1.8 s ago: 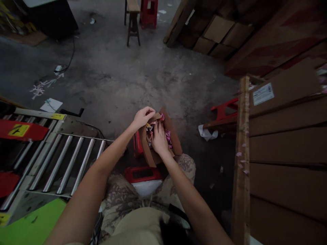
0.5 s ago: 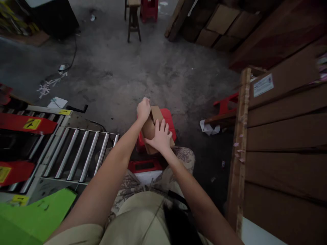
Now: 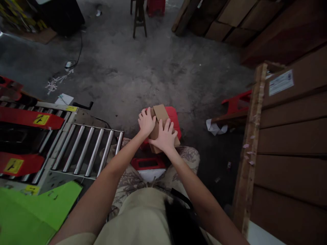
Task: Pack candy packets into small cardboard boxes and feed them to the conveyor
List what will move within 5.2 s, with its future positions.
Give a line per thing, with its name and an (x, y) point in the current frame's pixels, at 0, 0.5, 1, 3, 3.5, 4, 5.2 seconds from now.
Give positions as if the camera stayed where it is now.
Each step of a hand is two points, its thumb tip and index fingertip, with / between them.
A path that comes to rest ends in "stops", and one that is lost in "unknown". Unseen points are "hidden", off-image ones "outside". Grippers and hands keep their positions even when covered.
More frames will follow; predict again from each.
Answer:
small cardboard candy box: (161, 128) (170, 130) (98, 151) hidden hidden hidden hidden
small cardboard candy box: hidden hidden hidden hidden (284, 222) (171, 129) (174, 127)
left hand: (154, 116)/(150, 107) (157, 136)/(161, 136) (89, 167)/(96, 157) unknown
right hand: (148, 139)/(161, 120) (175, 137)/(186, 122) (102, 175)/(97, 144) unknown

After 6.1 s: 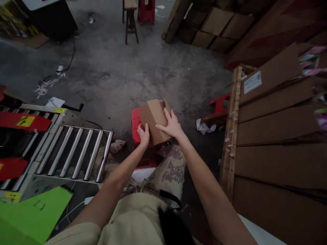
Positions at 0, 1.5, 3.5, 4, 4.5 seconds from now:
small cardboard candy box: (157, 122) (166, 123) hidden hidden hidden
small cardboard candy box: (284, 211) (284, 211) outside outside (159, 126)
right hand: (156, 126)/(165, 109) (171, 128)/(180, 114) outside unknown

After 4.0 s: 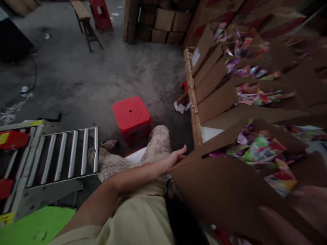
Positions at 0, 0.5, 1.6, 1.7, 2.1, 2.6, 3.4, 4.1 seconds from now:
small cardboard candy box: (250, 180) (133, 105) (135, 109) (135, 108) (132, 106) (133, 116) (42, 152) outside

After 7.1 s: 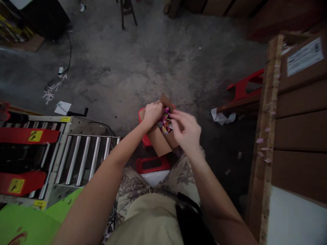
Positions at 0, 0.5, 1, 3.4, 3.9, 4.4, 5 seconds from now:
small cardboard candy box: (163, 128) (159, 127) (168, 122) hidden hidden hidden hidden
small cardboard candy box: hidden hidden hidden outside outside (167, 129) (167, 126)
left hand: (162, 108)/(160, 109) (130, 104)/(132, 102) (153, 135)/(162, 132) (260, 221)/outside unknown
right hand: (174, 119)/(169, 113) (152, 142)/(159, 121) (173, 130)/(179, 111) unknown

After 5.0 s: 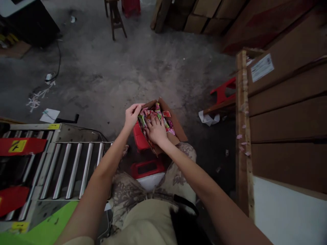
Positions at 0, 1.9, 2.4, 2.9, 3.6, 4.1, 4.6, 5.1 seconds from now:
small cardboard candy box: (158, 127) (75, 182) (50, 192) (25, 188) hidden hidden hidden hidden
small cardboard candy box: (291, 162) (291, 162) (291, 162) (291, 162) outside (244, 198) (155, 130) (157, 133)
left hand: (142, 105)/(145, 107) (75, 191)/(81, 176) (93, 180)/(80, 165) (73, 165)/(51, 155) (243, 174)/(254, 199) unknown
right hand: (145, 127)/(145, 118) (94, 199)/(77, 168) (129, 166)/(126, 148) (215, 190)/(209, 178) outside outside (173, 155)/(169, 149) (146, 136)/(149, 124)

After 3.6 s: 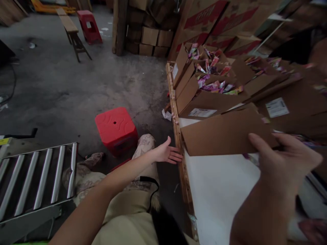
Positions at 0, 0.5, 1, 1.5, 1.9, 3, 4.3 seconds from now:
small cardboard candy box: (227, 133) (150, 142) (110, 124) (116, 127) (116, 128) (115, 141) outside
right hand: (248, 135)/(253, 132) (157, 178)/(156, 176) (121, 135)/(118, 132) (104, 130)/(107, 120) (108, 128)/(104, 120) (103, 151)/(105, 129) (130, 150)/(129, 146)

